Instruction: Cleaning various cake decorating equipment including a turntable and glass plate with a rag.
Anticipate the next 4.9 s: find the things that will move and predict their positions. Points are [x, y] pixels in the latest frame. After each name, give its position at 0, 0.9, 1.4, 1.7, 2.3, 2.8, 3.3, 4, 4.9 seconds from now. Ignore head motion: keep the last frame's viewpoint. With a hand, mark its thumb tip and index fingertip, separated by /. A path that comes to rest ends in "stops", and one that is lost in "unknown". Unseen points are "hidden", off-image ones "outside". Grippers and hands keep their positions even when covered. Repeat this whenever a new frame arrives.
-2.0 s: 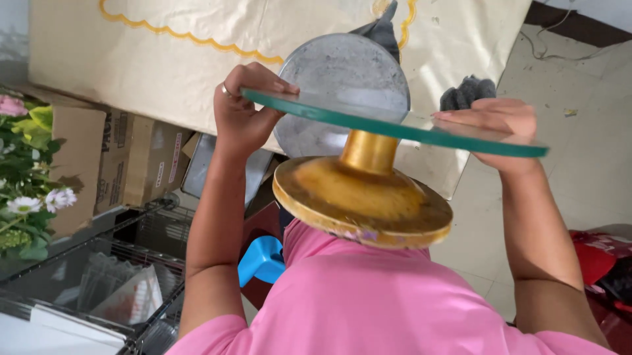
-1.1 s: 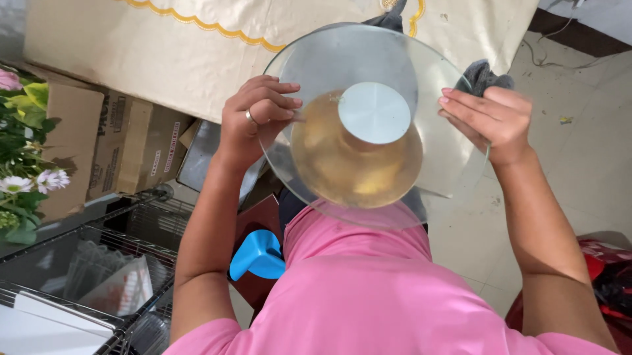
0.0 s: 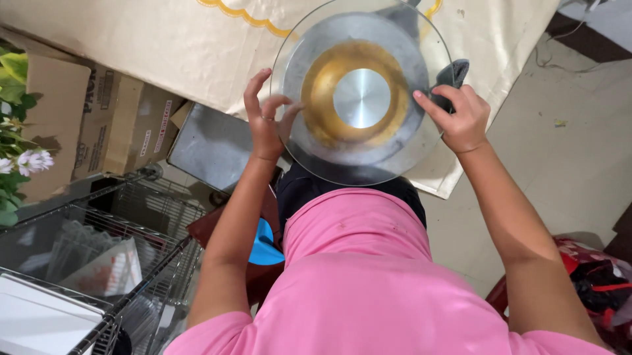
dark gray rag: [450, 79] [425, 93] [414, 35] [407, 16] [431, 91] [365, 101] [363, 122] [412, 137] [408, 110]
left hand: [303, 105]/[288, 103] [290, 94]/[280, 86] [293, 89]/[281, 85] [295, 85]/[281, 80] [307, 85]/[290, 61] [303, 84]/[288, 65] [304, 84]/[290, 66] [300, 80]/[285, 62] [292, 75]/[278, 58]
right hand: [435, 105]/[414, 94] [459, 76]/[477, 56] [405, 55]/[412, 19] [400, 34]/outside [410, 117]/[431, 85] [353, 147]/[349, 111] [352, 158]/[354, 118] [401, 164]/[418, 122] [441, 79]/[430, 79]

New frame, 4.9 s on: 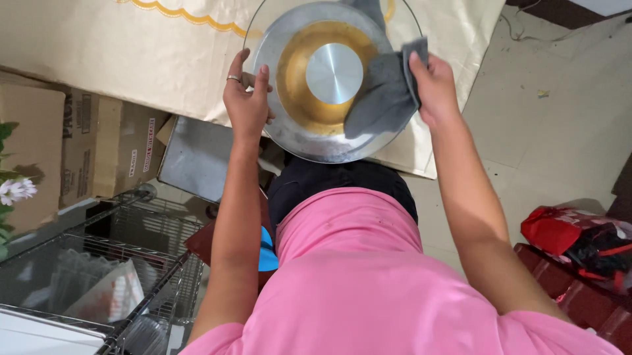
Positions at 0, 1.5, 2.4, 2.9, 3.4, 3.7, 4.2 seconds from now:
glass cake turntable with gold base: [335, 73] [337, 76] [326, 69] [322, 61] [319, 68] [320, 66] [323, 64]
dark gray rag: [387, 91] [393, 87] [388, 87] [407, 46] [375, 129] [390, 67] [397, 73]
left hand: [265, 67]/[249, 51] [270, 111]/[262, 100] [265, 83]/[243, 74] [252, 71]/[229, 58] [242, 72]/[242, 82] [243, 76]/[242, 87] [246, 71]/[245, 84]
right hand: [415, 55]/[405, 57] [414, 57]/[410, 59] [395, 65]/[391, 67] outside/[439, 11] [370, 181]/[351, 150] [394, 100]/[393, 55] [396, 95]/[410, 69]

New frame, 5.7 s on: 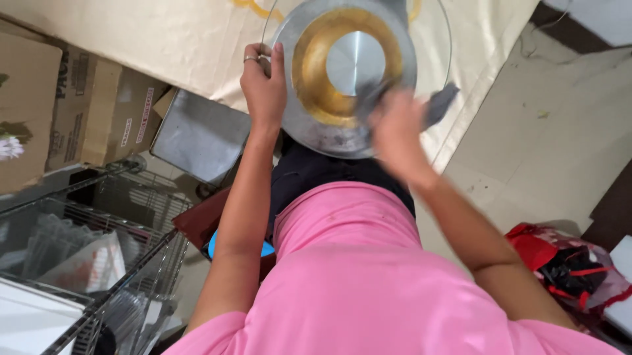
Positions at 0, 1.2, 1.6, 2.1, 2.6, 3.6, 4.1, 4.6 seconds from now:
glass cake turntable with gold base: [355, 63] [354, 60] [350, 59] [347, 50] [347, 53] [360, 54] [362, 52] [365, 53]
dark gray rag: [395, 104] [366, 109] [389, 103] outside outside [416, 81] [431, 68] [424, 68]
left hand: [278, 44]/[272, 57] [273, 45]/[270, 58] [269, 47]/[267, 56] [266, 47]/[266, 57] [266, 47]/[267, 52] [276, 27]/[272, 34] [299, 26]/[275, 35] [307, 14]/[282, 13]
right hand: [384, 117]/[381, 111] [310, 165]/[306, 126] [333, 142]/[340, 111] [358, 23]/outside outside [456, 61]/[435, 45] [464, 57]/[442, 38] [486, 46]/[429, 30]

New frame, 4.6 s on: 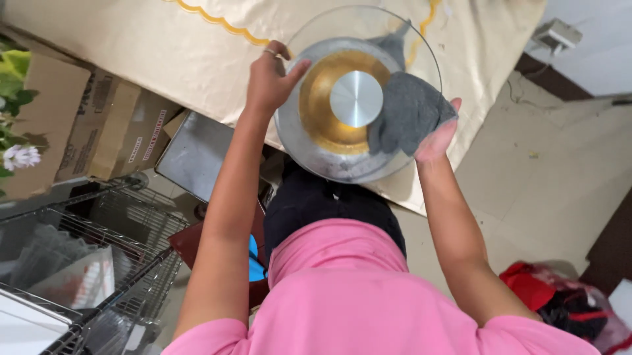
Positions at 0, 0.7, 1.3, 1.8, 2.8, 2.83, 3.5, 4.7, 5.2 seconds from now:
glass cake turntable with gold base: [355, 98] [342, 95] [341, 95] [345, 104] [343, 108] [344, 108] [348, 108] [356, 106] [354, 112]
dark gray rag: [409, 113] [342, 58] [341, 61] [412, 174] [337, 128] [341, 137] [326, 115] [447, 132] [447, 132]
lighter gray cloth: [392, 43] [392, 43] [392, 43] [392, 43] [392, 43] [392, 43] [392, 43] [485, 70] [387, 49]
left hand: [305, 62]/[283, 60] [317, 44]/[295, 32] [313, 41]/[295, 30] [313, 48]/[294, 42] [264, 107]/[277, 112] [265, 107]/[276, 111] [267, 113]/[275, 112] [276, 99]/[285, 106] [278, 110]/[283, 115]
right hand: [462, 99]/[413, 82] [375, 26]/[337, 33] [369, 44]/[341, 42] [443, 162]/[419, 145] [297, 193]/[291, 159] [308, 195]/[302, 161] [303, 157]/[286, 118] [484, 102]/[504, 76] [331, 60]/[358, 18]

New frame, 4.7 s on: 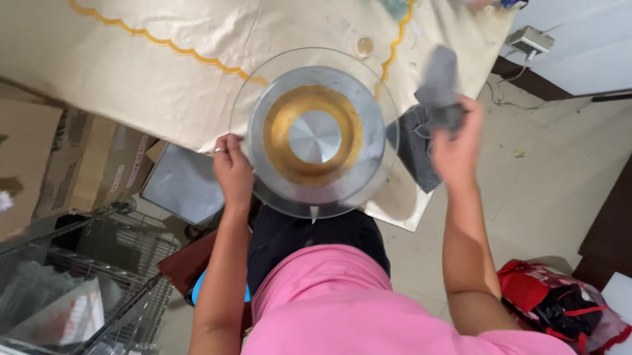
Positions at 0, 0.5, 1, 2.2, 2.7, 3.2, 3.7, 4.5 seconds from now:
glass cake turntable with gold base: [315, 135] [316, 141] [314, 135] [311, 128] [309, 125] stops
lighter gray cloth: [439, 89] [342, 74] [339, 62] [349, 57] [377, 120] [360, 162] [383, 114] [387, 132]
left hand: [230, 138]/[242, 142] [234, 149]/[242, 152] [229, 148]/[239, 149] [226, 148]/[238, 150] [222, 146]/[235, 148] [223, 143]/[233, 144] [222, 145]/[231, 149] [219, 125]/[223, 128]
right hand: [438, 124]/[455, 98] [283, 93]/[303, 51] [294, 56]/[327, 17] [296, 77]/[308, 40] [336, 157]/[346, 115] [310, 213]/[352, 163] [431, 113]/[385, 94] [437, 124]/[393, 105]

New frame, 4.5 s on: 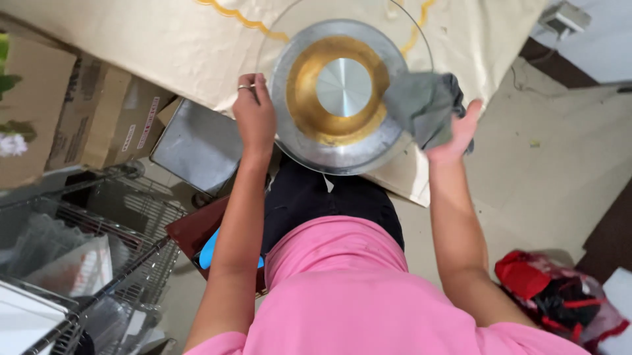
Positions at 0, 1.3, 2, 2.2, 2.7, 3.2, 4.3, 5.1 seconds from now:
glass cake turntable with gold base: [344, 87] [342, 52] [346, 83] [347, 93] [341, 95] [319, 111] stops
lighter gray cloth: [422, 106] [412, 93] [332, 132] [335, 148] [446, 118] [390, 140] [382, 153] [304, 161]
left hand: [256, 76]/[257, 81] [261, 62]/[266, 73] [304, 154]/[303, 159] [308, 162]/[295, 168] [274, 116]/[273, 115] [342, 203]/[341, 201] [236, 177]/[233, 166] [271, 172]/[231, 156]
right hand: [482, 100]/[438, 75] [403, 71]/[376, 61] [350, 111]/[317, 116] [351, 126]/[323, 126] [471, 105]/[441, 86] [413, 127]/[386, 121] [380, 157]/[385, 143] [305, 173]/[288, 158]

